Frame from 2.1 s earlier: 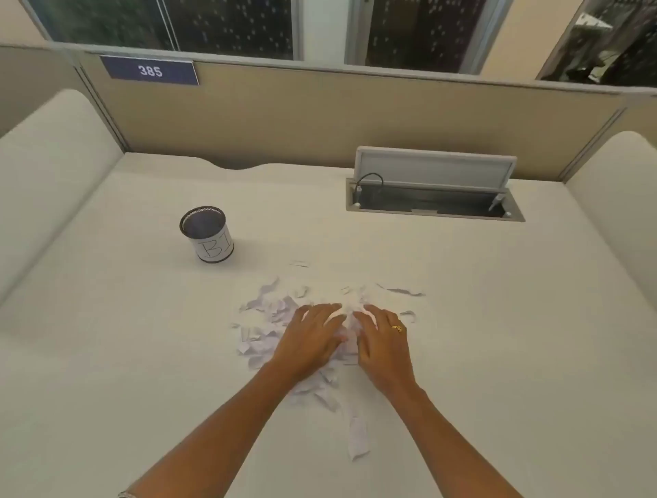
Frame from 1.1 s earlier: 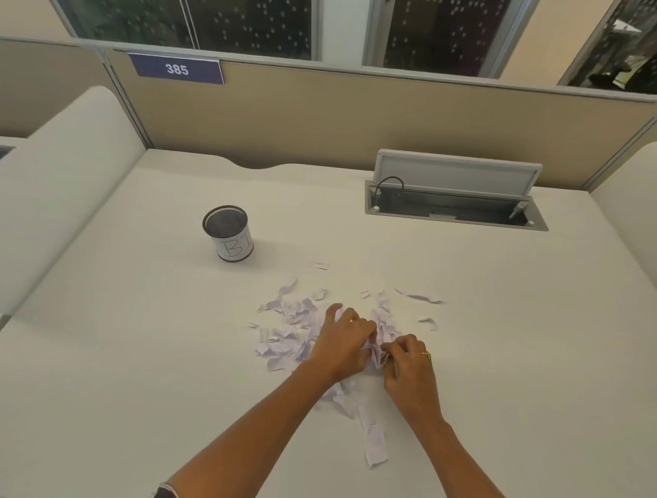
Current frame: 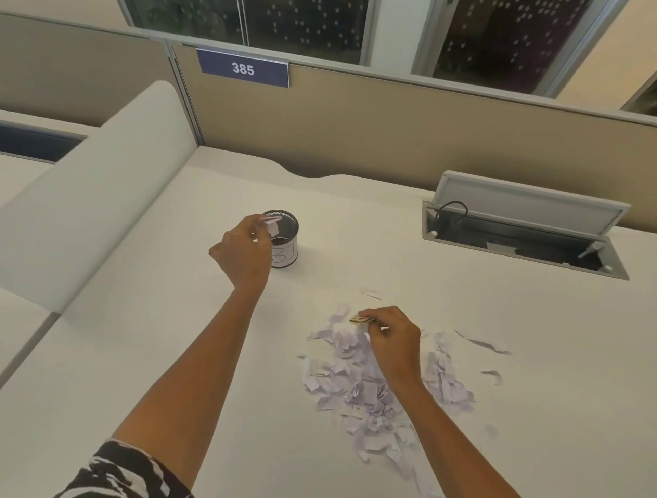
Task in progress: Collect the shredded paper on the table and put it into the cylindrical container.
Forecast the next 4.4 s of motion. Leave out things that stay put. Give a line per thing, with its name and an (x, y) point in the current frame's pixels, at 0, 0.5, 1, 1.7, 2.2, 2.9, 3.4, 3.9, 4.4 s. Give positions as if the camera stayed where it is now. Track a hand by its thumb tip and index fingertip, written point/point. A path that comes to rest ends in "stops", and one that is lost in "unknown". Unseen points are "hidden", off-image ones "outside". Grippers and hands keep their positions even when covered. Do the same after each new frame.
shredded white paper: (364, 388) (360, 385) (354, 382) (359, 385) (377, 393) (381, 395) (387, 400) (367, 386) (353, 378)
left hand: (255, 223)/(264, 220) (255, 230)/(262, 222) (258, 242)/(265, 232) (293, 270)/(300, 267) (369, 378)/(360, 364) (363, 399)/(370, 387) (370, 378)/(379, 370) (334, 307)/(339, 304) (272, 224)/(275, 220)
right hand: (374, 322)/(361, 314) (333, 262)/(320, 253) (299, 216)/(293, 206) (348, 268)/(341, 266) (393, 362)/(390, 360) (400, 408)/(396, 404) (417, 378)/(408, 373) (368, 307)/(355, 298) (303, 235)/(290, 229)

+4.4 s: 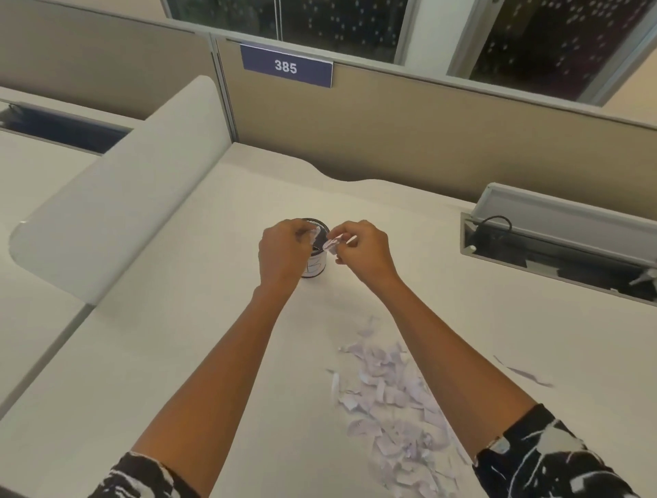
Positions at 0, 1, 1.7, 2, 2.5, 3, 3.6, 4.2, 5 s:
shredded white paper: (392, 406) (394, 409) (423, 429) (428, 443) (426, 440) (419, 404) (358, 294) (305, 223) (306, 227)
left hand: (311, 232)/(314, 228) (329, 289)/(334, 278) (415, 429)/(399, 363) (414, 474)/(411, 378) (398, 430)/(408, 409) (381, 393)/(393, 390) (326, 300)/(343, 294) (293, 224)/(300, 219) (292, 229)/(293, 208)
right hand: (342, 245)/(330, 239) (350, 252)/(344, 240) (438, 395)/(436, 382) (424, 456)/(441, 405) (438, 446)/(431, 410) (442, 404)/(432, 396) (385, 290)/(370, 289) (316, 221)/(314, 221) (317, 222)/(311, 204)

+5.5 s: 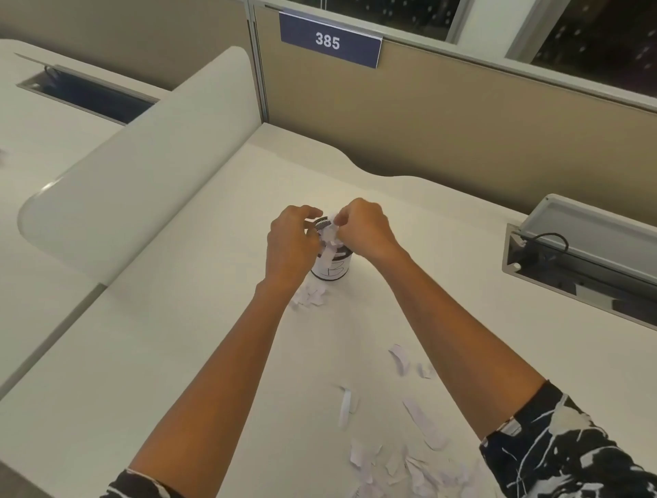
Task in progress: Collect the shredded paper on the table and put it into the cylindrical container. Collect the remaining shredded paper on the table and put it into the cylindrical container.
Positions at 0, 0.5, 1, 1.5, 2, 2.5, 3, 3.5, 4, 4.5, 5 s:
shredded white paper: (328, 236) (327, 243) (324, 239) (329, 244) (329, 244) (329, 244) (334, 331) (394, 392) (414, 456) (421, 475) outside
left hand: (307, 230)/(318, 212) (294, 228)/(309, 213) (302, 232)/(312, 218) (284, 243)/(309, 223) (296, 253)/(314, 250) (305, 292)/(307, 275) (323, 342)/(330, 319) (386, 398)/(395, 374) (338, 344)/(339, 310) (399, 463)/(388, 398) outside
right hand: (339, 232)/(336, 225) (333, 227)/(329, 224) (320, 226)/(324, 230) (379, 225)/(361, 214) (357, 257)/(339, 248) (368, 293)/(354, 271) (347, 336)/(336, 312) (401, 390)/(392, 369) (435, 348)/(434, 320) (433, 465)/(432, 421) outside

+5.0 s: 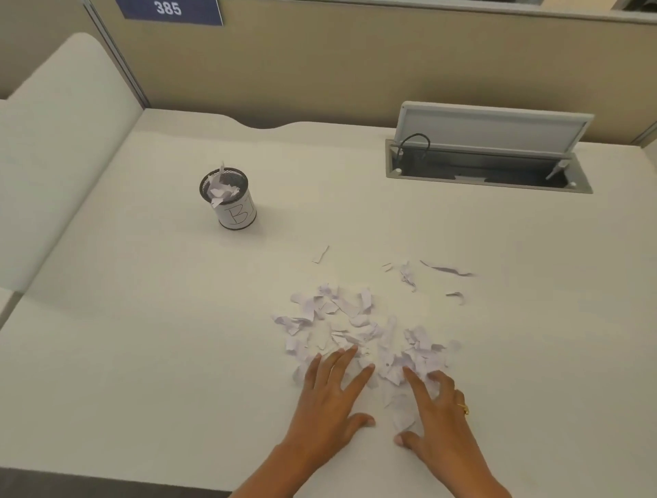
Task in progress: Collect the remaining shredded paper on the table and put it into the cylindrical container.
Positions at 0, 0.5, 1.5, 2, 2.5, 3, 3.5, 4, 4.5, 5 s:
shredded white paper: (364, 344) (361, 308) (341, 292) (329, 271) (290, 228) (235, 166) (218, 171) (218, 179) (218, 182) (222, 186)
left hand: (377, 424)/(370, 369) (365, 338)/(366, 308) (338, 298)/(337, 285) (319, 273)/(318, 273) (278, 229)/(273, 230) (227, 172)/(227, 180) (210, 169)/(213, 171) (197, 178)/(208, 173) (207, 182)/(210, 184) (211, 177)/(214, 178)
right hand: (391, 433)/(405, 364) (370, 334)/(382, 291) (342, 296)/(346, 286) (333, 268)/(334, 261) (301, 220)/(300, 211) (236, 154)/(240, 149) (213, 164)/(223, 164) (229, 169)/(226, 173) (225, 190)/(227, 185) (231, 160)/(214, 170)

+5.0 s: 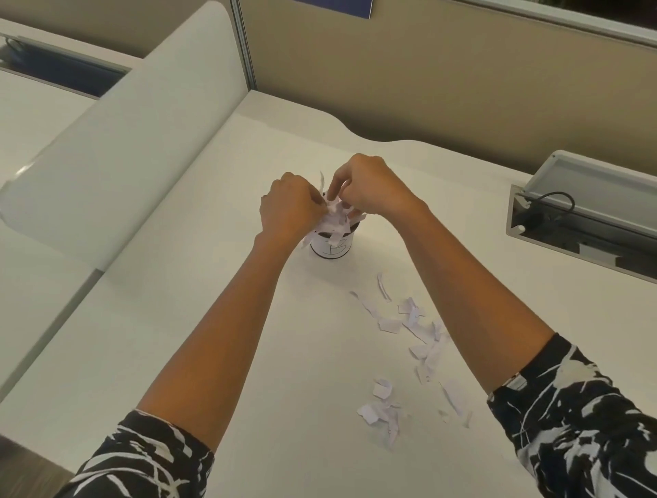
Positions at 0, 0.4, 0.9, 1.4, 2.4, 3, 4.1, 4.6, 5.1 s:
shredded white paper: (334, 218) (332, 216) (327, 213) (324, 221) (323, 214) (325, 210) (326, 215) (408, 339) (432, 364)
left hand: (322, 202)/(323, 202) (298, 191)/(303, 168) (315, 199)/(324, 199) (309, 215)/(336, 215) (310, 241)/(304, 241) (312, 208)/(313, 204) (309, 209)/(318, 206) (366, 259)/(379, 255) (421, 360)/(415, 320)
right hand: (355, 194)/(332, 200) (358, 196)/(349, 192) (332, 217)/(332, 210) (322, 221)/(337, 218) (327, 217)/(323, 218) (330, 220)/(329, 218) (328, 212)/(331, 203) (408, 262)/(395, 259) (455, 363)/(444, 344)

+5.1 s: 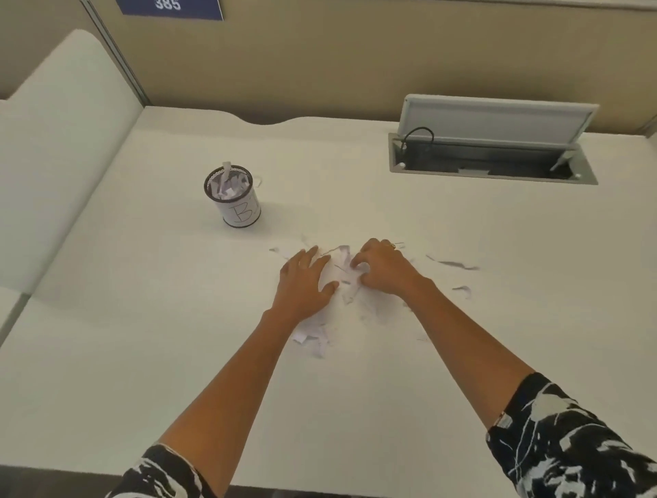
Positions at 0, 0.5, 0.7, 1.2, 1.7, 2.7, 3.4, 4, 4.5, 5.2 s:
shredded white paper: (344, 282) (386, 290) (383, 293) (373, 293) (369, 291) (351, 280) (274, 209) (222, 174) (223, 177) (226, 183)
left hand: (335, 282)/(326, 254) (346, 318)/(326, 272) (316, 366)/(293, 303) (356, 312)/(346, 286) (358, 339)/(342, 300) (344, 283)/(344, 285) (268, 214)/(270, 207) (229, 188)/(220, 183) (199, 181)/(207, 173) (215, 182)/(215, 181)
right hand: (363, 277)/(353, 267) (452, 280)/(449, 258) (472, 300)/(474, 269) (401, 297)/(392, 269) (412, 360)/(432, 310) (367, 278)/(360, 280) (287, 214)/(284, 209) (232, 172)/(231, 171) (233, 148)/(226, 150) (227, 181)/(233, 173)

